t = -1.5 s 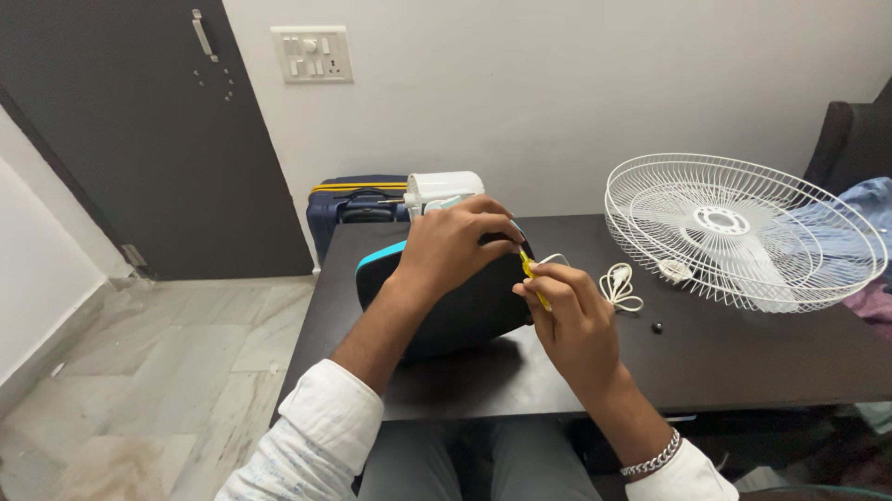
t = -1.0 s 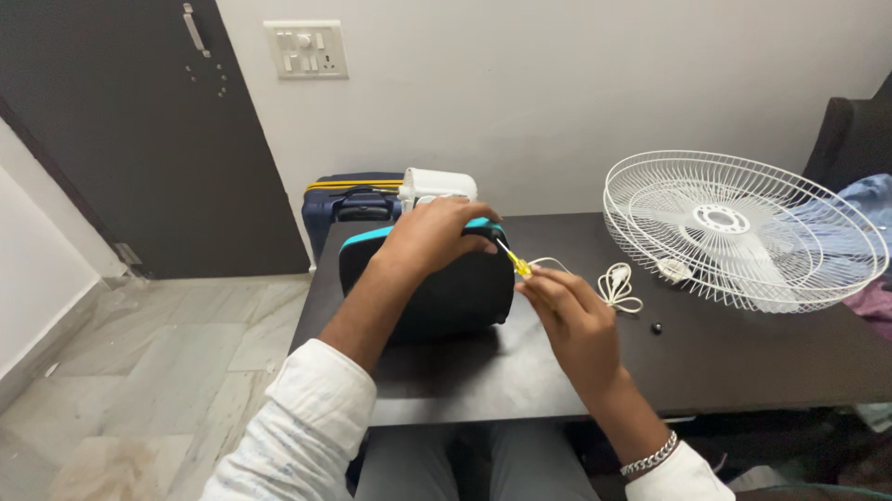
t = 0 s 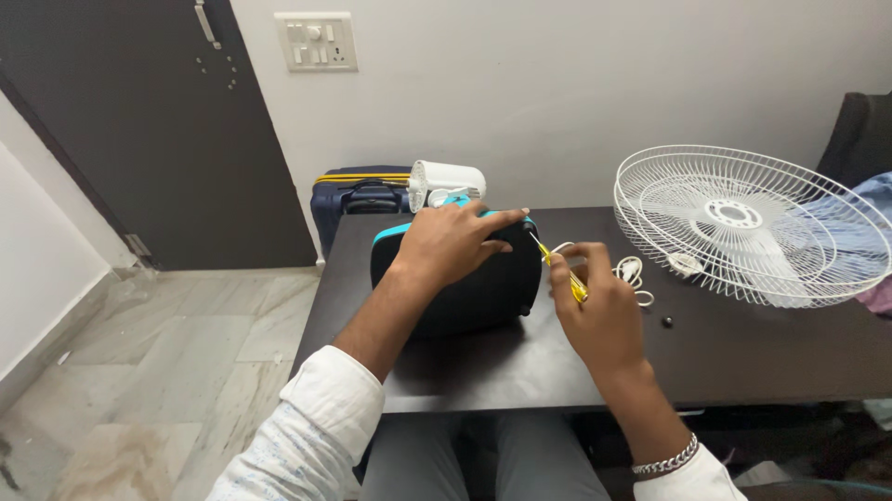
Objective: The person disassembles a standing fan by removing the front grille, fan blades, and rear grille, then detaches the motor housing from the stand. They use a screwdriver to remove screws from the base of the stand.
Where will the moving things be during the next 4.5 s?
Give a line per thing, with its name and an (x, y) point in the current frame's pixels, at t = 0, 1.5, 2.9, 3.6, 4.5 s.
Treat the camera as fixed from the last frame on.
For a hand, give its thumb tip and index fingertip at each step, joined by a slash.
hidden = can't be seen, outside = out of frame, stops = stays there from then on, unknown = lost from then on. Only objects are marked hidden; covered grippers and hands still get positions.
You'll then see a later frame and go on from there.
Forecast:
right hand: (553, 260)/(567, 254) (542, 272)/(554, 263) (547, 265)/(561, 270) (537, 270)/(558, 263) (544, 273)/(562, 256)

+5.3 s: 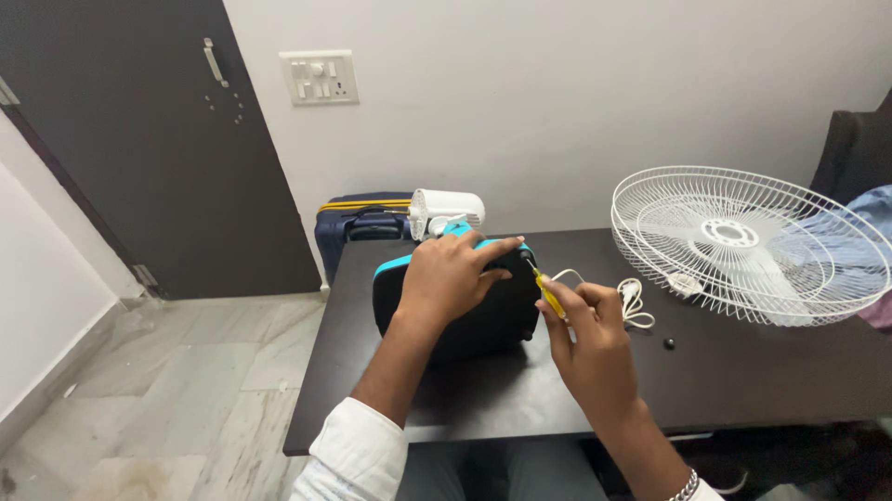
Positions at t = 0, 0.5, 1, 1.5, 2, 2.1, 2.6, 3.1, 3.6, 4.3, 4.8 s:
right hand: (541, 308)/(548, 284) (543, 318)/(554, 292) (543, 321)/(554, 301) (535, 327)/(537, 313) (554, 319)/(558, 313) (558, 317)/(561, 304) (551, 313)/(554, 308) (544, 318)/(545, 300) (532, 321)/(537, 306) (524, 318)/(535, 293) (512, 330)/(524, 314)

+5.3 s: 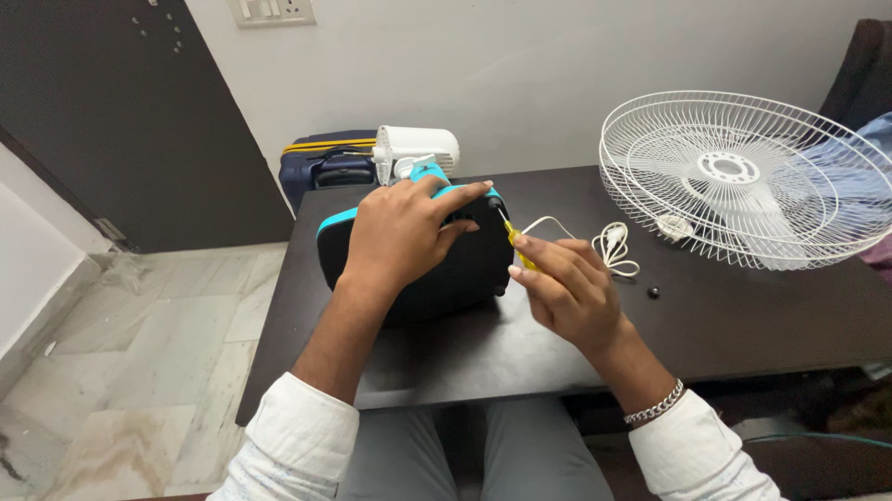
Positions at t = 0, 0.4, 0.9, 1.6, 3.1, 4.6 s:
left hand: (473, 225)/(485, 181) (473, 226)/(485, 181) (474, 226)/(484, 181) (474, 226)/(484, 181) (475, 226)/(487, 181) (486, 232)/(501, 198)
right hand: (517, 265)/(519, 264) (521, 259)/(525, 263) (517, 268)/(511, 272) (504, 281)/(499, 279) (507, 273)/(508, 271) (507, 270)/(501, 270)

